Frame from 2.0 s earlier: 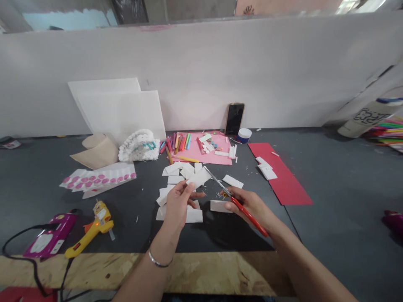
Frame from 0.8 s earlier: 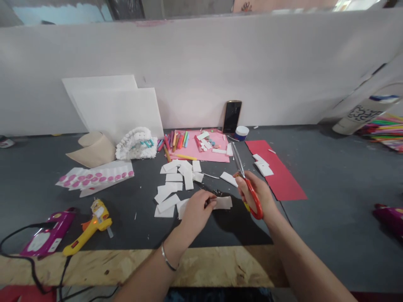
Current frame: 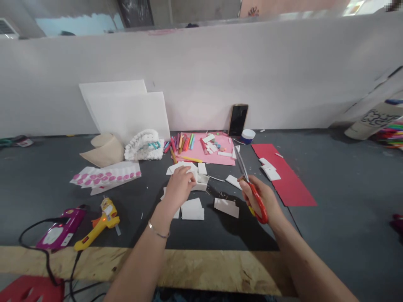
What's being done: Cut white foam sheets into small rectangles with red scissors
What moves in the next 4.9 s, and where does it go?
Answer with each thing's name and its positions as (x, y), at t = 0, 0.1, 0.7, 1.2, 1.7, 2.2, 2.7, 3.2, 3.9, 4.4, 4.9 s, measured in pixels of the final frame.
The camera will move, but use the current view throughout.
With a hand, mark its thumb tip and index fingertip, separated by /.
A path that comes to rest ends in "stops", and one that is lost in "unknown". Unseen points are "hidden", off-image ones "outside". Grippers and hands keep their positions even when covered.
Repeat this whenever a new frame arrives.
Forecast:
red-handled scissors: (250, 185) (250, 186) (250, 187) (250, 185) (247, 185) (248, 184) (251, 184) (252, 184) (237, 199) (238, 199) (248, 186)
white foam rectangle: (200, 182) (200, 182) (222, 194) (222, 190) (222, 191) (220, 189) (222, 188) (223, 189) (205, 177) (205, 177) (220, 192)
left hand: (178, 181)/(180, 183) (179, 179)/(180, 183) (203, 189)/(201, 191) (198, 185)/(195, 181) (199, 184)/(199, 185) (198, 184)/(194, 183) (201, 187)/(198, 183) (202, 187)/(201, 183) (187, 177)/(185, 178) (188, 177)/(186, 178) (199, 186)/(198, 183)
right hand: (224, 180)/(222, 182) (224, 180)/(222, 181) (216, 187)/(221, 176) (217, 183)/(224, 176) (215, 186)/(221, 176) (215, 185)/(224, 174) (218, 185)/(222, 175) (218, 184)/(222, 175) (209, 199)/(213, 192) (209, 197)/(215, 197) (221, 183)/(221, 184)

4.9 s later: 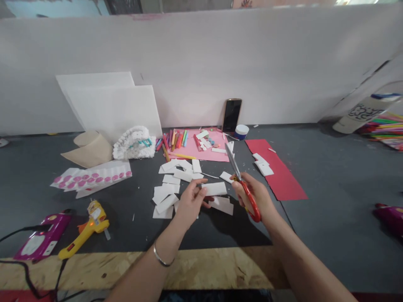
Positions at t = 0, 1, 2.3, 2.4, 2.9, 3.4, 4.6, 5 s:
red-handled scissors: (242, 183) (250, 181) (247, 181) (246, 182) (250, 180) (249, 180) (235, 192) (235, 191)
white foam rectangle: (214, 190) (221, 204) hidden hidden hidden hidden hidden hidden
white foam rectangle: (196, 166) (202, 172) (217, 185) (216, 185) (220, 182) (219, 182) (204, 171) (203, 171)
left hand: (193, 184)/(192, 181) (178, 167)/(177, 169) (198, 182)/(193, 177) (197, 181)/(194, 178) (197, 182)/(197, 175) (198, 182)/(197, 177) (180, 173)/(179, 170) (181, 173)/(179, 171)
right hand: (215, 181)/(216, 181) (222, 175)/(220, 178) (213, 180)/(218, 173) (212, 181)/(216, 173) (216, 179)/(221, 171) (215, 180)/(220, 171) (207, 193)/(214, 191) (206, 191)/(213, 193)

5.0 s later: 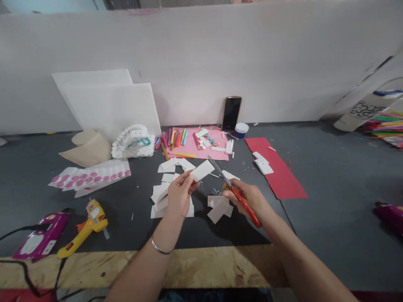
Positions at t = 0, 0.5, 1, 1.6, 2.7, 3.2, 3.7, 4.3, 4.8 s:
red-handled scissors: (234, 190) (254, 175) (251, 176) (248, 178) (248, 178) (249, 178) (253, 178) (253, 179) (236, 190)
white foam rectangle: (202, 170) (222, 206) (225, 208) stops
white foam rectangle: hidden (194, 174) (194, 174) (198, 175) (220, 183) (220, 185) (222, 182) (221, 182) (203, 168)
left hand: (179, 172)/(178, 170) (203, 200)/(203, 195) (200, 200)/(200, 201) (177, 172)/(176, 172) (199, 182)/(199, 176) (200, 186)/(202, 176) (202, 185)/(200, 176) (201, 183)/(200, 177) (184, 171)/(182, 165)
right hand: (205, 190)/(212, 193) (224, 171)/(226, 174) (222, 173)/(223, 176) (219, 175)/(219, 176) (215, 179)/(218, 169) (213, 180)/(219, 169) (217, 177)/(222, 168) (216, 178)/(222, 168) (209, 192)/(211, 184)

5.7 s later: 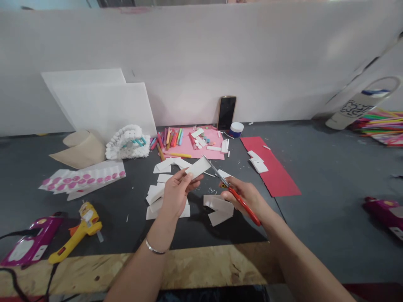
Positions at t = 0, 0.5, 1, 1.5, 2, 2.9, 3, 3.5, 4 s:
red-handled scissors: (231, 190) (235, 184) (238, 180) stops
white foam rectangle: (198, 168) (208, 182) (217, 201) (221, 206) stops
white foam rectangle: hidden hidden hidden hidden hidden (183, 150) (183, 150) (186, 145) (220, 185)
left hand: (179, 171)/(178, 166) (188, 178)/(188, 173) (195, 191)/(196, 193) (167, 162)/(172, 158) (163, 164)/(164, 162) (163, 149)/(163, 150) (163, 150)/(163, 151) (166, 150)/(166, 151) (197, 191)/(196, 194)
right hand: (204, 190)/(209, 190) (207, 183)/(211, 184) (209, 180)/(212, 179) (210, 179)/(211, 179) (210, 179)/(211, 177) (211, 175)/(211, 173) (211, 175)/(211, 173) (212, 173)/(212, 173) (209, 177)/(211, 174)

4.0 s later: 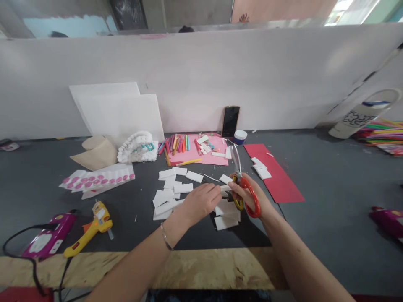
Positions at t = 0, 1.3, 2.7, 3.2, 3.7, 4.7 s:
left hand: (202, 194)/(201, 197) (195, 184)/(195, 179) (195, 183)/(197, 178) (198, 186)/(196, 181) (198, 184)/(197, 182) (198, 188)/(198, 183)
right hand: (213, 180)/(216, 178) (209, 188)/(213, 177) (213, 184)/(217, 174) (212, 185)/(217, 174) (212, 185)/(218, 174) (211, 189)/(218, 173)

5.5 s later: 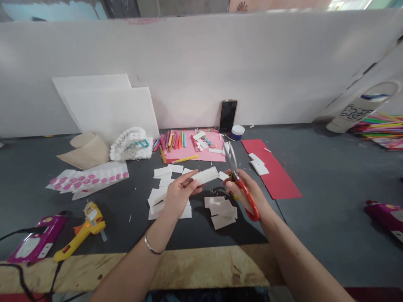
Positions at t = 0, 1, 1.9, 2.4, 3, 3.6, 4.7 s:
red-handled scissors: (239, 182) (242, 181) (230, 191) (230, 191) (232, 193) (239, 182) (242, 179)
white foam rectangle: (205, 176) (214, 182) (199, 172) (199, 172) (199, 172) (207, 178) (215, 192)
left hand: (185, 178)/(183, 169) (192, 185)/(192, 175) (179, 175)/(177, 168) (179, 175)/(176, 168) (180, 175)/(177, 168) (186, 180)/(182, 172) (162, 175)/(166, 173)
right hand: (210, 181)/(211, 174) (212, 179)/(212, 174) (203, 193)/(207, 187) (204, 193)/(206, 187) (203, 190)/(208, 192) (213, 181)/(213, 179) (217, 177)/(215, 176)

